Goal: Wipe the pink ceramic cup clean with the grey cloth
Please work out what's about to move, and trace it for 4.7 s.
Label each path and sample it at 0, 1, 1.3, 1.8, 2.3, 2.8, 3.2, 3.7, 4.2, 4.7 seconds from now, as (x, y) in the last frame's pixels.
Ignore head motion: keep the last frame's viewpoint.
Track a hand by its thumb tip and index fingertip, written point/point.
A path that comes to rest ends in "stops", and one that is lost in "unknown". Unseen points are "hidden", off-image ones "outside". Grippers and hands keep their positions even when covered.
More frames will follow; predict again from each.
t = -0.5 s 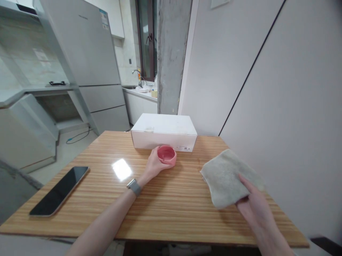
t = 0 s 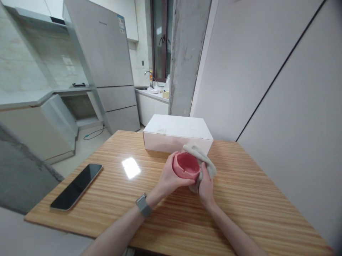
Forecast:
pink ceramic cup: (186, 166) (181, 169) (176, 175) (180, 171) (177, 182) (187, 167) (178, 183) (189, 171) (179, 185) (192, 172)
grey cloth: (204, 162) (194, 169) (188, 178) (190, 171) (187, 182) (199, 169) (190, 181) (202, 171) (192, 185) (205, 172)
left hand: (194, 179)/(180, 151) (188, 171)/(180, 155) (178, 159)/(185, 161) (180, 160)/(186, 160) (181, 160)/(189, 166) (189, 171)/(189, 163) (182, 161)/(190, 166) (188, 170)/(192, 161) (183, 161)/(192, 168) (188, 172)/(193, 163)
right hand: (203, 160)/(199, 155) (187, 176)/(182, 162) (186, 194)/(177, 174) (186, 184)/(178, 168) (188, 195)/(178, 178) (194, 181)/(186, 168) (188, 196)/(178, 180) (197, 183)/(188, 171) (190, 199)/(180, 184) (200, 180)/(191, 173)

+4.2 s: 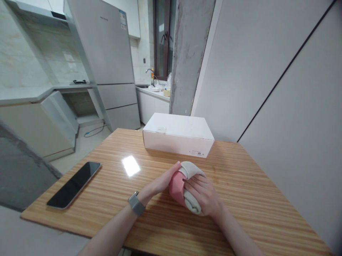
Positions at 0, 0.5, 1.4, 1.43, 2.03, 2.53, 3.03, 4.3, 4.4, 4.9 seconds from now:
pink ceramic cup: (178, 186) (192, 173) (190, 173) (190, 173) (188, 174) (182, 185) (194, 172) (181, 162) (178, 163) (183, 176)
grey cloth: (191, 187) (205, 173) (204, 173) (204, 174) (201, 175) (194, 186) (210, 170) (197, 176) (201, 171) (199, 165)
left hand: (183, 162)/(192, 169) (188, 173)/(193, 164) (193, 180)/(192, 170) (193, 182)/(192, 172) (189, 175)/(192, 168) (183, 164)/(193, 166) (196, 184)/(197, 168) (182, 163)/(182, 155) (178, 159)/(180, 156) (172, 157)/(185, 161)
right hand: (190, 202)/(179, 185) (200, 181)/(191, 175) (200, 179)/(192, 176) (200, 179)/(192, 176) (198, 184)/(189, 181) (192, 198)/(182, 184) (205, 173)/(199, 171) (198, 166)/(195, 166) (210, 162)/(203, 161) (199, 164)/(191, 161)

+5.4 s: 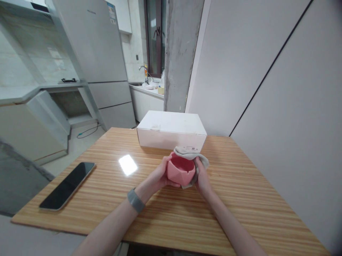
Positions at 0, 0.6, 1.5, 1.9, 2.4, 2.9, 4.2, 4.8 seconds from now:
pink ceramic cup: (181, 170) (188, 173) (186, 172) (180, 165) (188, 170) (181, 162) hidden (183, 162)
grey cloth: (193, 159) (193, 159) (193, 159) (192, 156) (197, 157) (193, 156) (182, 158) (179, 181)
left hand: (172, 156)/(181, 160) (175, 158)/(188, 172) (172, 155)/(188, 167) (170, 153)/(181, 156) (174, 156)/(187, 167) (177, 159)/(182, 156) unknown
right hand: (195, 156)/(186, 154) (198, 155)/(191, 155) (198, 155)/(191, 154) (194, 156)/(190, 153) (201, 154)/(194, 153) (195, 158)/(192, 154) (188, 169)/(184, 158) (187, 163)/(181, 158)

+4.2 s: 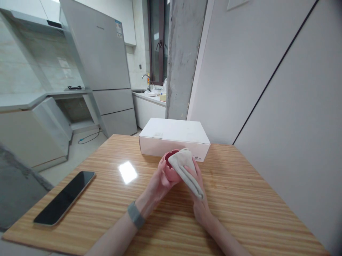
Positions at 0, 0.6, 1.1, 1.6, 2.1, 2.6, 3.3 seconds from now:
pink ceramic cup: hidden (186, 173) (182, 171) (181, 167) (178, 165) (200, 175) (233, 176)
grey cloth: (185, 169) (182, 194) (195, 179) (194, 183) (248, 240) (254, 236) (255, 241)
right hand: (191, 181)/(188, 168) (191, 174)/(184, 168) (201, 168)/(192, 163) (200, 170)/(190, 166) (243, 200)/(232, 210) (252, 211)/(254, 189) (254, 229)/(247, 205)

